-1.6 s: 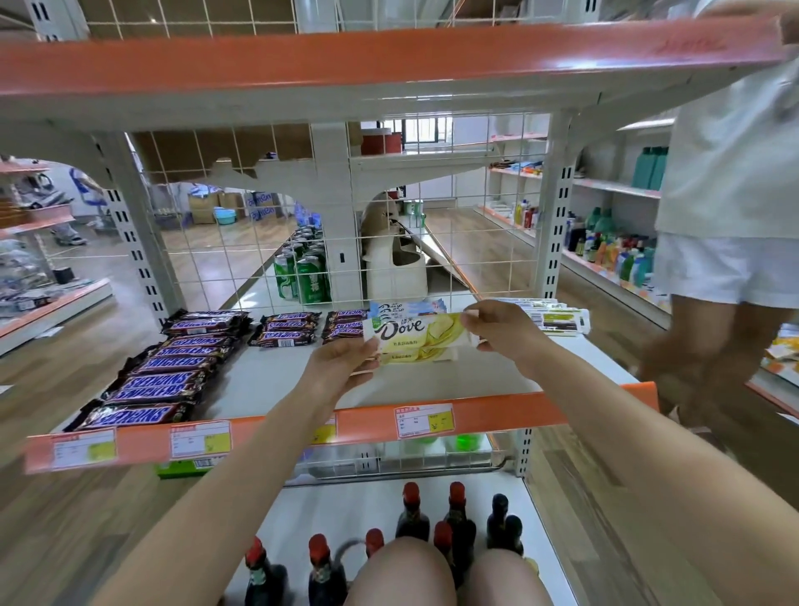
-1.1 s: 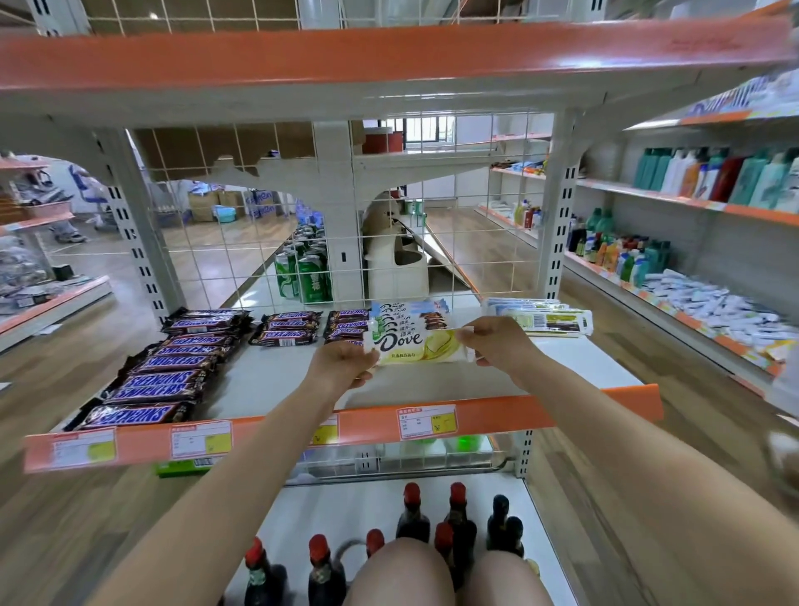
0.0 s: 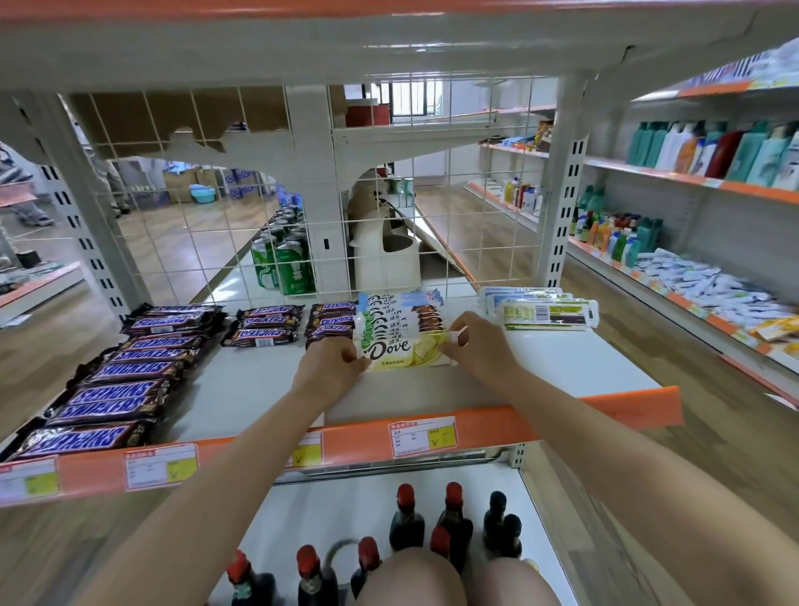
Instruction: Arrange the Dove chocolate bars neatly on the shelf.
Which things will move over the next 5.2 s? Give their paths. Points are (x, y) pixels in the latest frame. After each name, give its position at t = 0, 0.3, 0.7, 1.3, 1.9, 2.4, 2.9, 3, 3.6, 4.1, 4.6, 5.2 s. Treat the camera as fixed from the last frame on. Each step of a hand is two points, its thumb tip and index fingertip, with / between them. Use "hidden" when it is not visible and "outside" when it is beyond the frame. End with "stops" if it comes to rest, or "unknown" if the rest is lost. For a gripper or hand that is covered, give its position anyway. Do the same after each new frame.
yellow Dove chocolate bar: (547, 314) (547, 314) (547, 314) (547, 314) (547, 314) (537, 308) (529, 306) (527, 305) (517, 293) (465, 299) (411, 322) (418, 324)
left hand: (366, 356)/(351, 367) (370, 349)/(350, 328) (453, 336)/(442, 327) (528, 339)/(508, 322) (522, 325)/(504, 311) (519, 316)/(505, 301) (515, 310)/(503, 296) (514, 312)/(500, 298) (501, 313)/(488, 295) (440, 317)/(431, 278) (392, 346)/(373, 287) (371, 356)/(364, 309)
right hand: (439, 344)/(452, 330) (445, 338)/(457, 318) (500, 335)/(508, 312) (574, 343)/(583, 335) (565, 330)/(572, 318) (566, 320)/(567, 311) (578, 322)/(582, 326) (588, 337)/(587, 331) (572, 328)/(567, 310) (531, 336)/(529, 314) (484, 376)/(476, 344) (452, 334)/(457, 287)

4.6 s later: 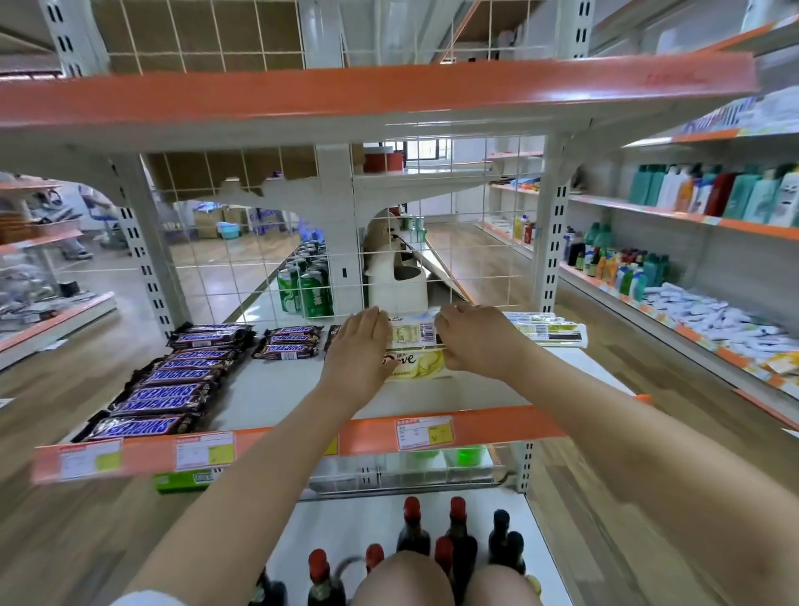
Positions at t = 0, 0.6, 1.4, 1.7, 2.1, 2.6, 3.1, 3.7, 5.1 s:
yellow Dove chocolate bar: (413, 331) (419, 333) (414, 328) (412, 323) (414, 329) (415, 337) (415, 337) (413, 362) (420, 359)
left hand: (398, 355)/(383, 305) (380, 363)/(376, 324) (372, 338)/(365, 324) (371, 317)/(384, 336) (377, 331)/(378, 334) (378, 337)/(377, 340) (380, 353)/(375, 361) (381, 374)/(374, 378) (380, 352)/(366, 352)
right hand: (477, 382)/(469, 354) (449, 345)/(454, 306) (463, 322)/(460, 316) (474, 312)/(460, 325) (502, 326)/(469, 295) (447, 327)/(451, 331) (451, 319)/(453, 321) (445, 366)/(450, 356) (459, 349)/(464, 338)

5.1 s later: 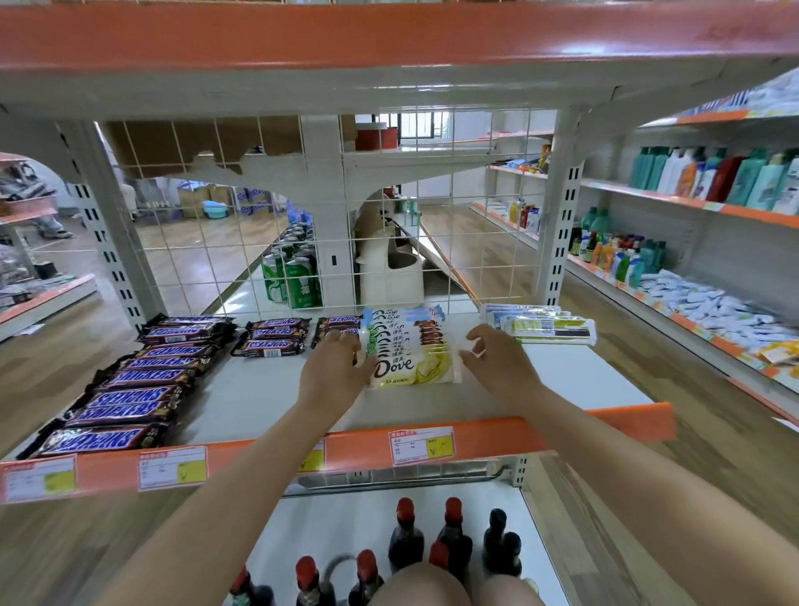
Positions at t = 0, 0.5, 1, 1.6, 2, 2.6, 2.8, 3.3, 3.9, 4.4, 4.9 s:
yellow Dove chocolate bar: (551, 329) (551, 329) (551, 329) (554, 313) (544, 312) (547, 299) (542, 291) (513, 326) (453, 326) (452, 340) (435, 319)
left hand: (373, 352)/(358, 352) (498, 352)/(481, 332) (534, 352)/(520, 333) (532, 335)/(519, 322) (521, 334)/(511, 314) (509, 327)/(509, 288) (476, 361)/(480, 303) (446, 361)/(457, 314) (397, 349)/(398, 308) (395, 353)/(401, 312) (373, 296)/(378, 329)
right hand: (460, 348)/(466, 336) (537, 356)/(544, 335) (589, 356)/(595, 342) (577, 333)/(570, 328) (572, 330)/(562, 320) (550, 318)/(554, 320) (540, 309)/(544, 311) (500, 324)/(502, 321) (473, 328)/(470, 283) (473, 321)/(478, 312) (501, 325)/(491, 314)

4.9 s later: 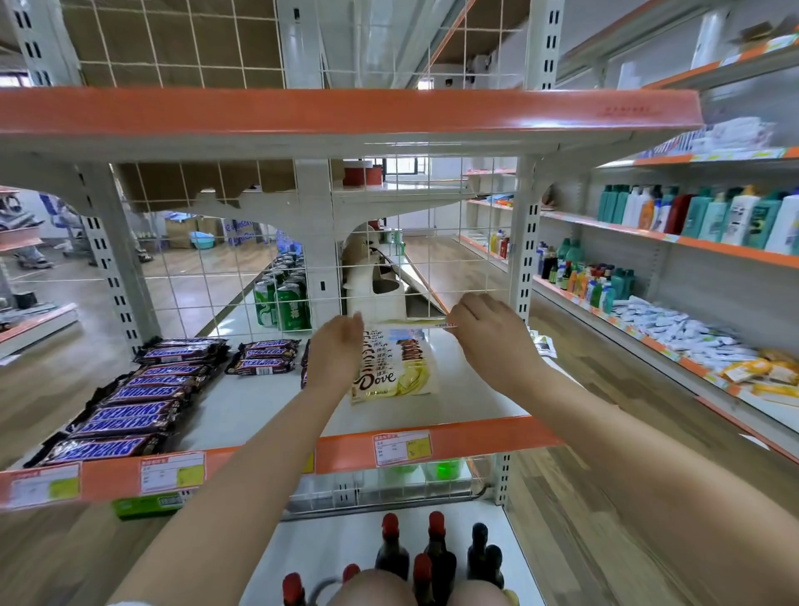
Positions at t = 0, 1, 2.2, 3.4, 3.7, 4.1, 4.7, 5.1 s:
yellow Dove chocolate bar: (406, 324) (406, 339) (390, 368) (397, 381) stops
blue and brown Dove chocolate bar: hidden hidden (516, 344) (516, 344) (516, 344) (516, 344) (498, 339) (499, 338)
left hand: (358, 314)/(362, 343) (363, 332)/(372, 340) (356, 378)/(344, 394) (412, 357)/(405, 347) (479, 369)/(464, 356) (491, 359)/(480, 342) (490, 346)/(481, 333) (493, 347)/(487, 332)
right hand: (470, 338)/(460, 328) (440, 325)/(441, 331) (420, 366)/(423, 356) (470, 360)/(475, 344) (517, 368)/(521, 352) (537, 360)/(540, 344) (531, 344)/(521, 341) (528, 347)/(521, 335)

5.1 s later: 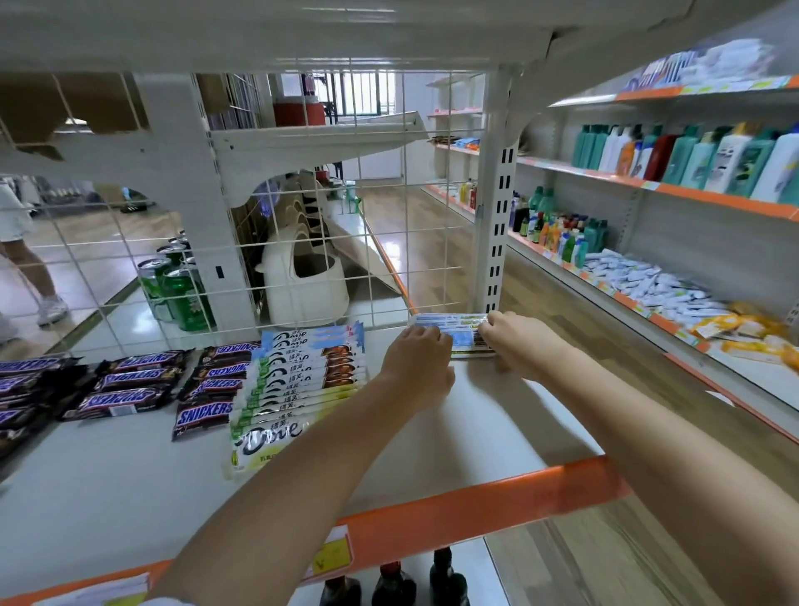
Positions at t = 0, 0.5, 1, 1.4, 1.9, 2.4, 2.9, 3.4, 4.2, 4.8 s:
blue and brown Dove chocolate bar: (461, 339) (441, 352) (347, 398) (304, 403) (326, 483) (340, 467) (327, 397) (319, 406) (312, 412) (291, 404)
left hand: (453, 356)/(444, 332) (419, 373)/(411, 334) (318, 426)/(313, 358) (261, 435)/(247, 376) (258, 443)/(249, 458) (245, 438)/(246, 441) (241, 451)/(224, 395) (258, 460)/(255, 392) (246, 456)/(246, 389) (223, 377)/(242, 406)
right hand: (499, 347)/(490, 330) (490, 368)/(474, 344) (419, 412)/(394, 373) (355, 391)/(392, 334) (345, 447)/(377, 423) (377, 448)/(394, 432) (385, 378)/(407, 411) (367, 380)/(386, 412) (346, 423)/(359, 396) (392, 378)/(384, 392)

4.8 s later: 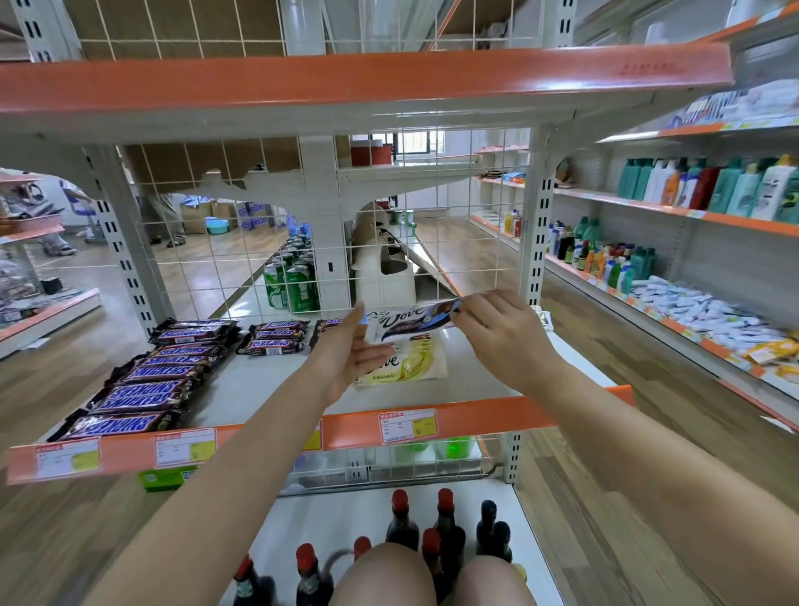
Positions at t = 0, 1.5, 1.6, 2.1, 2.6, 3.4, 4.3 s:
blue and brown Dove chocolate bar: (411, 321) (392, 342) (391, 343) (386, 363) (385, 361) (409, 348) (409, 348)
left hand: (369, 308)/(378, 326) (362, 345)/(337, 358) (360, 342)/(338, 357) (359, 369)/(336, 384) (361, 371)/(342, 382) (419, 336)/(413, 321) (489, 327)/(474, 314)
right hand: (470, 308)/(464, 318) (437, 315)/(438, 320) (435, 317)/(436, 320) (422, 365)/(429, 351) (422, 366)/(430, 354) (471, 344)/(480, 322) (523, 330)/(526, 315)

